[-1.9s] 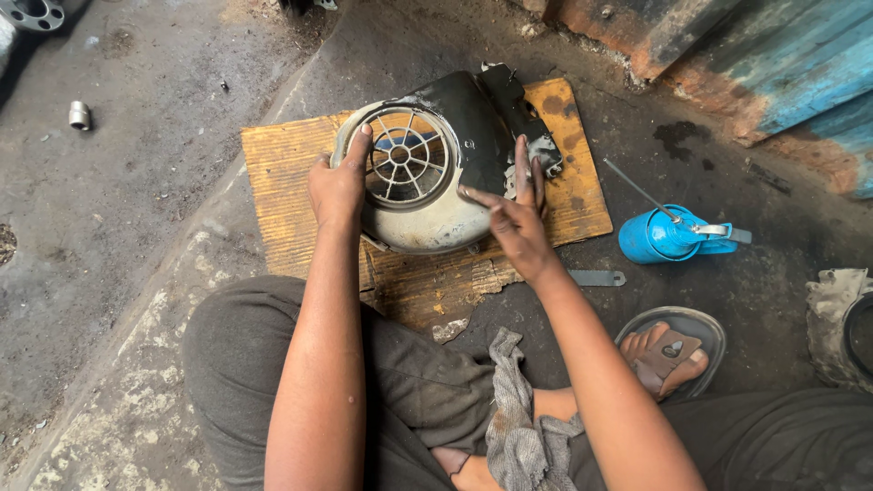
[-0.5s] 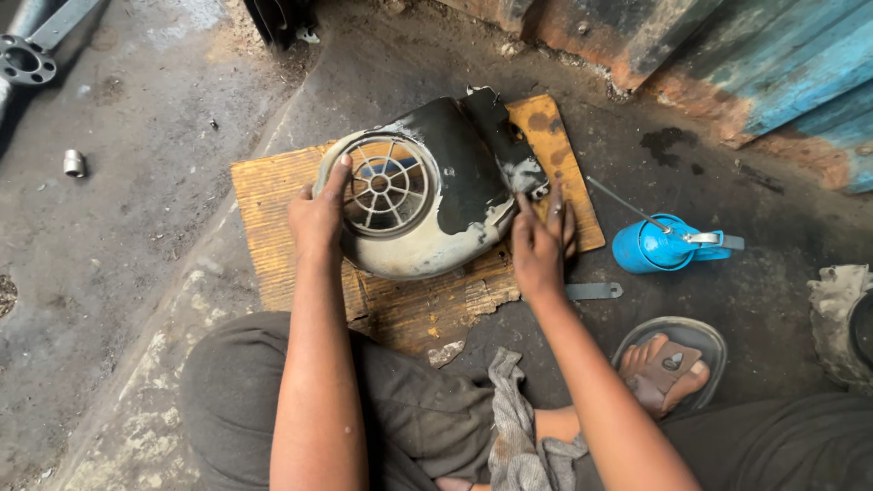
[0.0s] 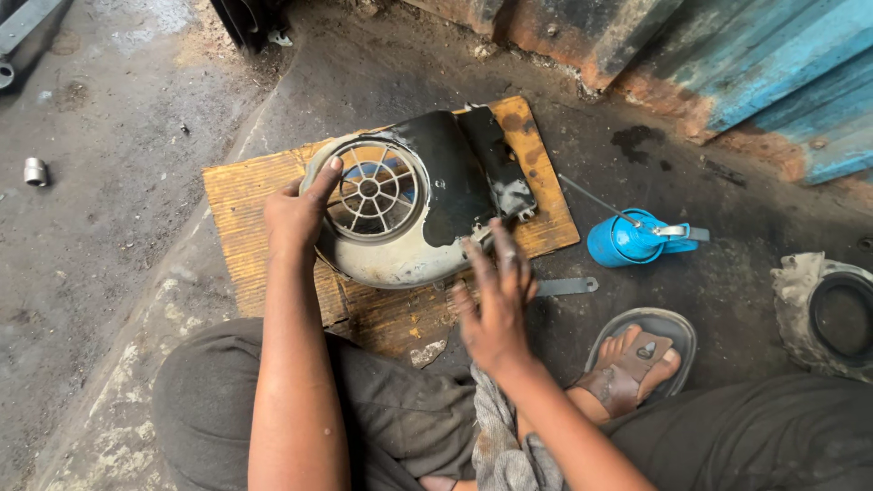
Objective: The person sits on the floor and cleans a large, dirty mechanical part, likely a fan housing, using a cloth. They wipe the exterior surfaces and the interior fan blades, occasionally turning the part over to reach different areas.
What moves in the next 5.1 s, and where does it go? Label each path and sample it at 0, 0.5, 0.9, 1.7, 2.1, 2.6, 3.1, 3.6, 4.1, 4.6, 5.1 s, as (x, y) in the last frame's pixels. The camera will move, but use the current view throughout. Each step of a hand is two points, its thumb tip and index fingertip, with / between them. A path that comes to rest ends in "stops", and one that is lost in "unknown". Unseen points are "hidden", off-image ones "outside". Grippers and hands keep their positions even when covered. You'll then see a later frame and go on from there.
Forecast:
right hand: (457, 286)/(468, 238) (497, 239)/(493, 209) (511, 209)/(503, 186) (442, 251)/(436, 219) (537, 232)/(505, 195) (516, 223)/(516, 196) (508, 228)/(510, 197) (515, 220)/(511, 194) (513, 224)/(522, 197) (506, 206)/(504, 180) (474, 233)/(477, 192)

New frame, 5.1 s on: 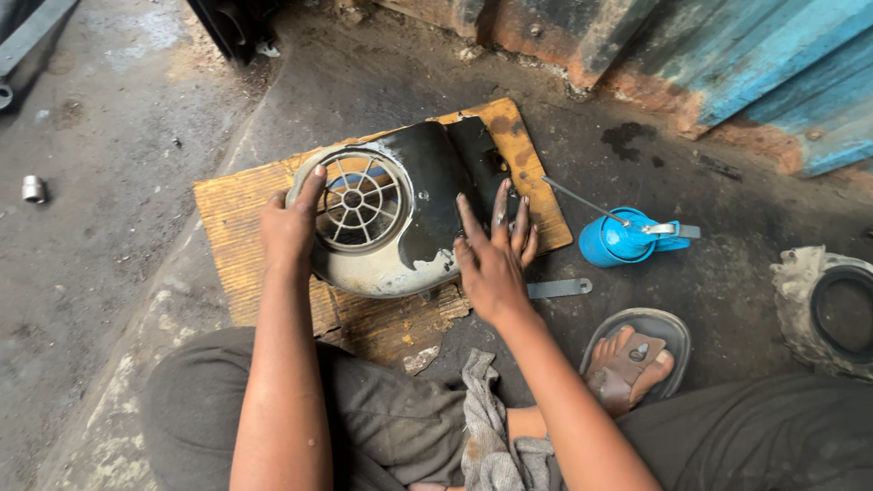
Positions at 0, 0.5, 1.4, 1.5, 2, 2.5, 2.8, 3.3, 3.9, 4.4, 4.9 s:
black and beige fan housing: (401, 206) (399, 195) (399, 197) (399, 197) (401, 193) (405, 188) (408, 192) (403, 189) stops
left hand: (320, 172)/(306, 188) (313, 171)/(301, 197) (311, 174)/(303, 198) (313, 173)/(303, 198) (323, 172)/(290, 193) (331, 163)/(281, 182) (323, 176)/(294, 203) (314, 178)/(305, 192) stops
right hand: (454, 241)/(457, 199) (441, 255)/(443, 215) (480, 249)/(471, 224) (483, 247)/(478, 220) (457, 228)/(492, 203) (446, 243)/(483, 218) (466, 251)/(460, 212) (423, 250)/(420, 220) (514, 225)/(506, 185) (485, 209)/(484, 180) (446, 238)/(457, 198)

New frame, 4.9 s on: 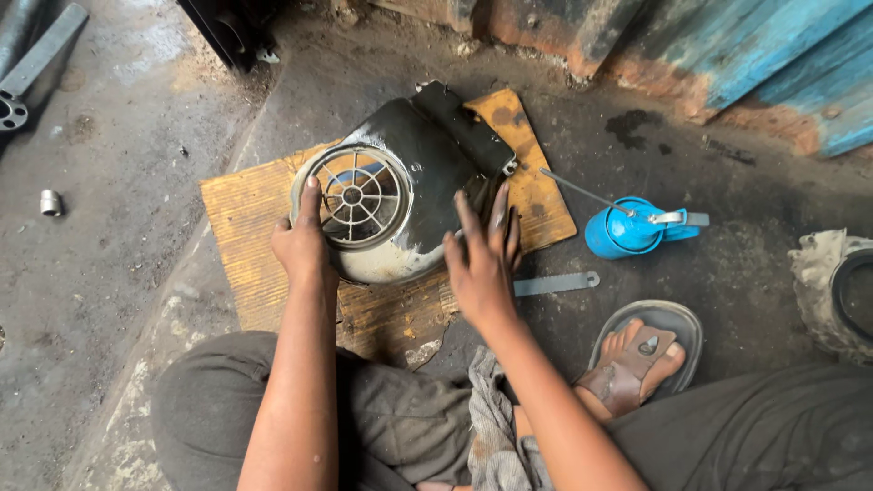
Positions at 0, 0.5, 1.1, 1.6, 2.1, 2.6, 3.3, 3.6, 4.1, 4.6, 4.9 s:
black and beige fan housing: (400, 185) (405, 185) (410, 163) (411, 166) (418, 180) stops
grey cloth rag: (498, 436) (498, 436) (498, 436) (529, 456) (686, 474) (583, 434) (523, 362) (541, 362) (549, 379) (610, 339) (540, 349)
left hand: (310, 180)/(310, 192) (317, 179)/(311, 197) (322, 178)/(320, 202) (336, 189)/(267, 190) outside (650, 450)/(623, 431) (528, 387)/(566, 370) (534, 371)/(550, 351) (547, 350)/(534, 330) (585, 350)/(564, 322) (473, 336)/(472, 324)
right hand: (446, 235)/(456, 194) (415, 271)/(421, 225) (466, 345)/(464, 306) (576, 482)/(542, 468) (753, 398)/(731, 329) (649, 365)/(622, 343) (665, 312)/(649, 290) (684, 310)/(664, 287) (578, 358)/(562, 350) (636, 331)/(618, 312) (531, 279)/(529, 246)

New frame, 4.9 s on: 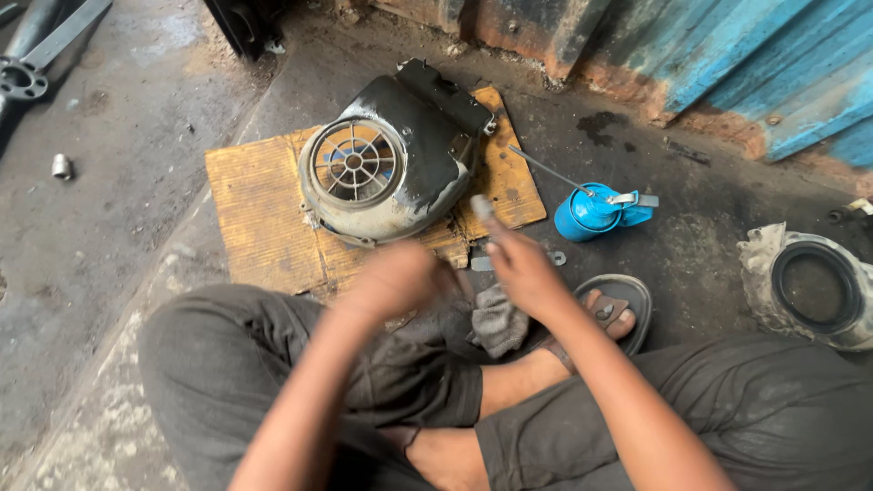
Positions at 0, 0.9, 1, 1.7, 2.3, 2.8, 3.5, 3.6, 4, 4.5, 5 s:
black and beige fan housing: (394, 154) (388, 160) (392, 159) (392, 160) (390, 156) (388, 149) (390, 149) (388, 144) (390, 144) (388, 144) (359, 164)
grey cloth rag: (498, 311) (485, 318) (485, 305) (497, 296) (483, 309) (456, 300) (463, 316) (469, 305) (486, 244) (473, 256) (484, 235)
left hand: (438, 297)/(438, 289) (348, 145)/(329, 131) (351, 147)/(331, 135) (352, 149)/(330, 139) (349, 143)/(329, 139) (347, 143)/(325, 140) (346, 140)/(323, 138) (347, 138)/(323, 136) (349, 140)/(326, 136) (348, 136)/(323, 128) (317, 145)/(306, 118)
right hand: (491, 247)/(490, 218) (442, 246)/(425, 221) (456, 217)/(443, 181) (430, 246)/(431, 207) (413, 267)/(404, 231) (438, 236)/(435, 193) (441, 241)/(435, 213) (439, 233)/(428, 208) (471, 173)/(448, 124) (458, 177)/(453, 135) (457, 175)/(467, 150)

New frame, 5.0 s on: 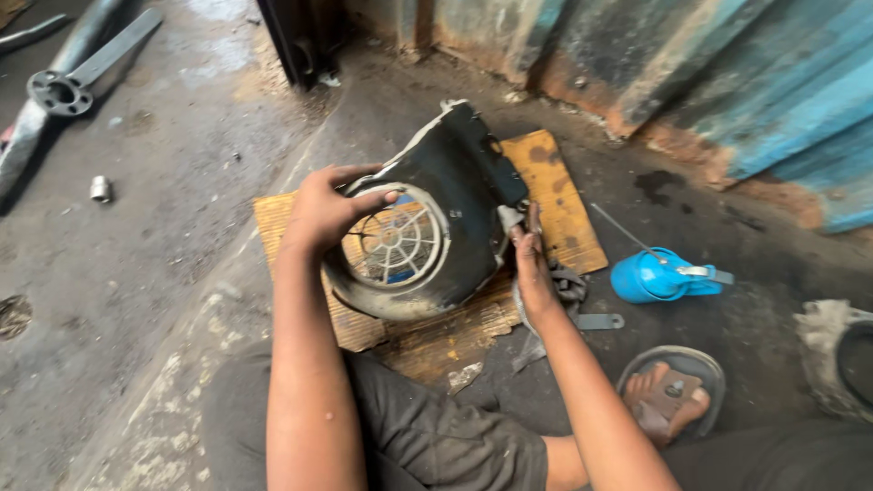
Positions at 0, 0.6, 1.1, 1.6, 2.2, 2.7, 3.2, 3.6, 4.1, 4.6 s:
black and beige fan housing: (430, 218) (433, 218) (429, 222) (444, 221) (464, 197) stops
grey cloth rag: (552, 297) (554, 287) (555, 285) (537, 280) (503, 353) (510, 360) (543, 331) (545, 329) (526, 360) (525, 356)
left hand: (394, 201)/(380, 169) (400, 197)/(383, 174) (400, 197)/(381, 178) (401, 204)/(386, 193) (423, 197)/(394, 193) (425, 196)/(397, 191) (424, 198)/(397, 192) stops
right hand: (532, 235)/(535, 204) (511, 234)/(508, 206) (481, 253)/(471, 235) (620, 268)/(531, 236) (492, 315)/(493, 284) (505, 310)/(510, 287) (538, 263)/(539, 223) (545, 263)/(543, 223) (515, 295)/(517, 275) (516, 291)/(515, 240)

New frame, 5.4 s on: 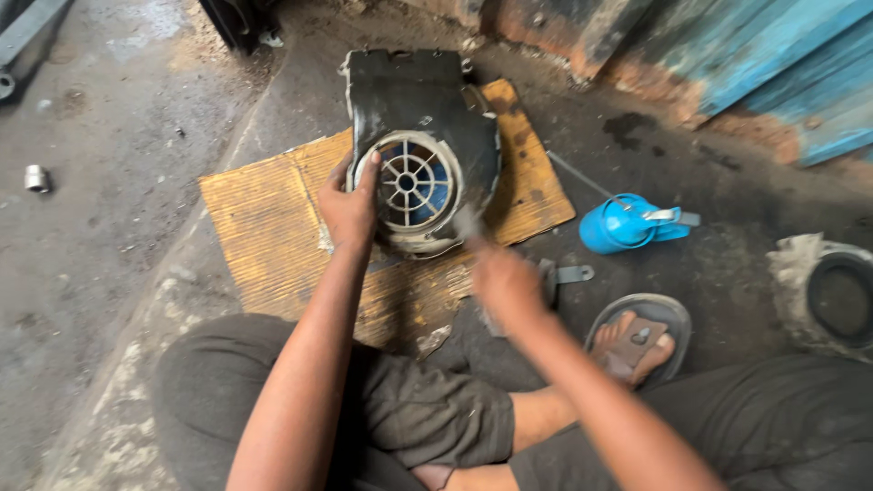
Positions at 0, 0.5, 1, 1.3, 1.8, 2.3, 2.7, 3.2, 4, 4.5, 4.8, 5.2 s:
black and beige fan housing: (420, 150) (424, 152) (420, 143) (422, 156) (421, 148) (421, 151) (422, 152) (416, 181) (412, 174) stops
grey cloth rag: (532, 289) (502, 314) (503, 285) (506, 308) (501, 314) (493, 287) (515, 251) (530, 279) (496, 289) (492, 293) (501, 295) (488, 306)
left hand: (375, 158)/(355, 152) (380, 155)/(355, 151) (373, 155)/(356, 150) (373, 153)/(354, 150) (375, 155)/(355, 148) (371, 154)/(352, 148) (375, 155)/(355, 146) (364, 172)/(353, 162) (362, 171)/(356, 157) stops
right hand: (479, 266)/(482, 246) (479, 263)/(479, 245) (498, 235)/(499, 205) (506, 248)/(511, 228) (475, 255)/(467, 220) (491, 238)/(466, 193) (504, 163)/(474, 121) (493, 288)/(470, 255) (493, 231)/(502, 198) (490, 243)/(501, 208) (490, 233)/(494, 193) (485, 249)/(479, 210)

